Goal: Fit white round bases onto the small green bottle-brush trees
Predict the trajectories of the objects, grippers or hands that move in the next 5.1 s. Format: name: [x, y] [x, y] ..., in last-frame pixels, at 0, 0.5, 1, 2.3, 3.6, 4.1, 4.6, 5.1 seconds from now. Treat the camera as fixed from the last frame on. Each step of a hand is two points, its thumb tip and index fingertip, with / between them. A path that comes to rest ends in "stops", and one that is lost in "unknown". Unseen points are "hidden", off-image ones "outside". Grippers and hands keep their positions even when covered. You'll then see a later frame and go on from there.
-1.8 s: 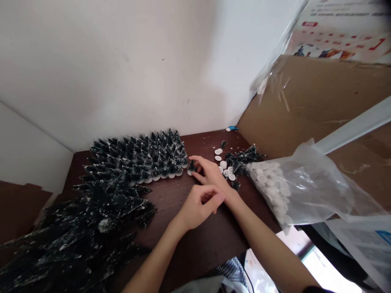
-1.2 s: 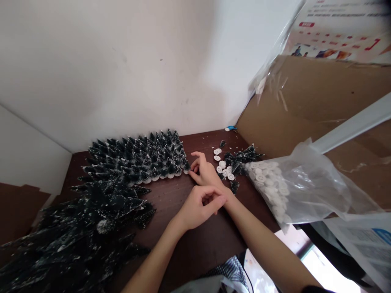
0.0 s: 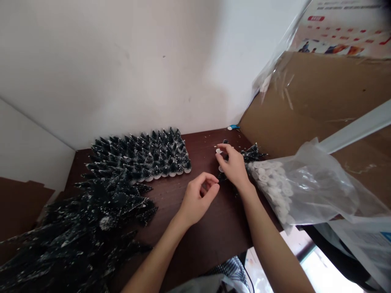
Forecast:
white round base: [219, 157] [219, 157] [217, 161] [212, 162] [208, 164] [211, 160] [211, 162] [209, 165]
small green bottle-brush tree: hidden hidden hidden hidden [200, 179] [206, 173] [203, 169] [203, 170]
left hand: [218, 185]/[219, 185] [217, 196]/[224, 188] [218, 197]/[224, 190] [216, 195]/[223, 186] [201, 180]/[209, 177] [206, 174]/[203, 172] [205, 173]/[199, 174] [204, 173]/[199, 173]
right hand: [218, 153]/[215, 147] [213, 158]/[212, 148] [214, 162]/[210, 155] [213, 164]/[208, 159] [207, 163]/[206, 159] [210, 158]/[209, 156] [209, 159]/[209, 157] [208, 164]/[207, 160]

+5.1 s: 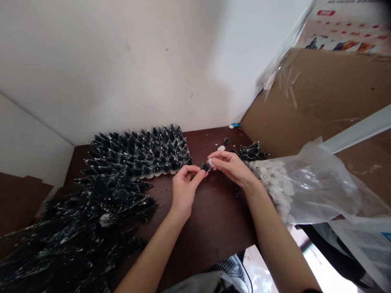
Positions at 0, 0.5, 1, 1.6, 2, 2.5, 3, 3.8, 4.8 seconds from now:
white round base: [211, 163] [209, 164] [209, 165] [209, 166] [208, 166] [208, 166] [208, 166] [208, 169] [205, 175]
left hand: [206, 171]/[200, 171] [206, 171]/[200, 171] [206, 173]/[200, 172] [207, 173]/[201, 173] [207, 172]/[201, 172] [206, 172]/[200, 172] [206, 172]/[200, 172] [201, 168]/[192, 158] [200, 171]/[203, 163]
right hand: [210, 162]/[208, 158] [209, 162]/[208, 160] [208, 164]/[208, 161] [208, 165]/[208, 163] [207, 166]/[207, 164] [207, 166]/[208, 163] [207, 166]/[208, 164] [206, 168]/[209, 165] [203, 181]/[203, 157]

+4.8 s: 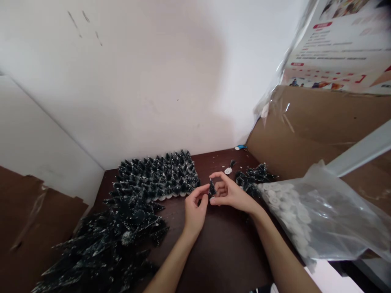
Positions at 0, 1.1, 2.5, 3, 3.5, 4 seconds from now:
white round base: [212, 198] [196, 158] [193, 157] stops
small green bottle-brush tree: [211, 189] [196, 152] [193, 151] stops
left hand: [208, 194]/[210, 186] [221, 205]/[231, 199] [217, 200]/[228, 200] [216, 202]/[227, 202] stops
right hand: [210, 203]/[210, 180] [197, 159]/[196, 145] [210, 160]/[207, 157] [224, 177]/[219, 172] [225, 164]/[227, 162] [217, 173]/[217, 171]

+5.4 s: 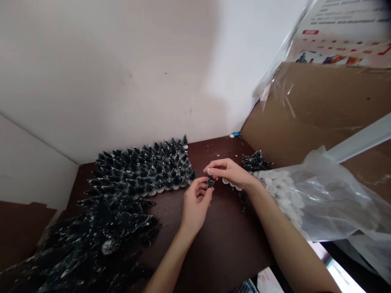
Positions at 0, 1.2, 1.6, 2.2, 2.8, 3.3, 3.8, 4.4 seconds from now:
white round base: [210, 172] [213, 171] [212, 171] [211, 172] [211, 172] [211, 173] [211, 176] [211, 187]
left hand: [215, 188]/[210, 180] [208, 183]/[207, 175] [207, 182]/[206, 175] [207, 182]/[205, 174] [207, 183]/[205, 175] [207, 182]/[204, 174] [204, 182]/[201, 175] [207, 181]/[204, 176]
right hand: [207, 171]/[204, 172] [211, 170]/[208, 172] [211, 170]/[209, 172] [210, 170]/[208, 173] [210, 171]/[207, 173] [208, 173]/[207, 174] [210, 183]/[208, 175] [213, 195]/[198, 171]

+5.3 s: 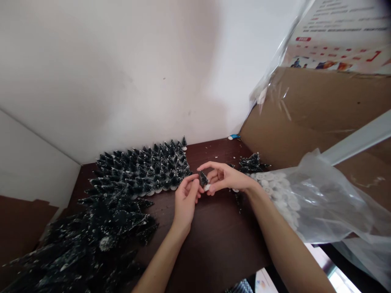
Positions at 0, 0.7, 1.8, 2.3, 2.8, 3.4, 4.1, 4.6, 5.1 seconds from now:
white round base: [207, 187] [195, 147] [189, 147] stops
small green bottle-brush tree: [203, 178] [194, 140] [188, 143] stops
white round base: hidden [216, 168] [216, 168] [216, 168] [217, 168] [216, 168] [210, 171] [205, 184] [205, 181]
left hand: [201, 179]/[200, 177] [202, 178]/[203, 180] [202, 181]/[204, 181] [203, 186]/[206, 183] [204, 187]/[207, 185] [205, 188]/[209, 186] [204, 186]/[206, 183] [205, 184]/[204, 185] [202, 183]/[203, 186]
right hand: [210, 192]/[198, 171] [193, 148]/[192, 136] [193, 149]/[194, 138] [214, 160]/[213, 156] [221, 165]/[223, 159] [218, 169]/[216, 165] [211, 174]/[210, 169] [206, 187]/[206, 180] [206, 184]/[206, 177]

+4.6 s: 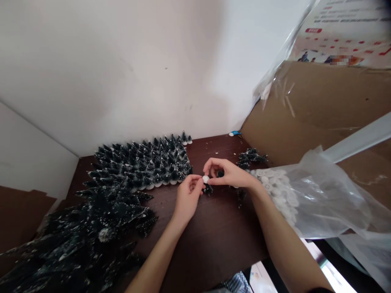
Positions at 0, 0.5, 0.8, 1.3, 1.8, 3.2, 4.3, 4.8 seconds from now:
white round base: [206, 179] [205, 176] [205, 177] [205, 173] [200, 176] [206, 170] [208, 159] [209, 163]
small green bottle-brush tree: [207, 190] [207, 188] [208, 188] [208, 188] [208, 188] [210, 222] [210, 183] [203, 175]
left hand: [205, 179]/[204, 180] [203, 178]/[203, 181] [202, 182]/[198, 183] [212, 184]/[206, 181] [210, 182]/[200, 179] [199, 223]/[217, 223] [210, 186]/[207, 182] [204, 180]/[198, 177]
right hand: [206, 181]/[206, 175] [206, 179]/[207, 172] [206, 180]/[206, 172] [207, 177]/[207, 164] [203, 181]/[202, 169] [205, 172]/[201, 169] [208, 162]/[205, 157] [210, 165]/[206, 160]

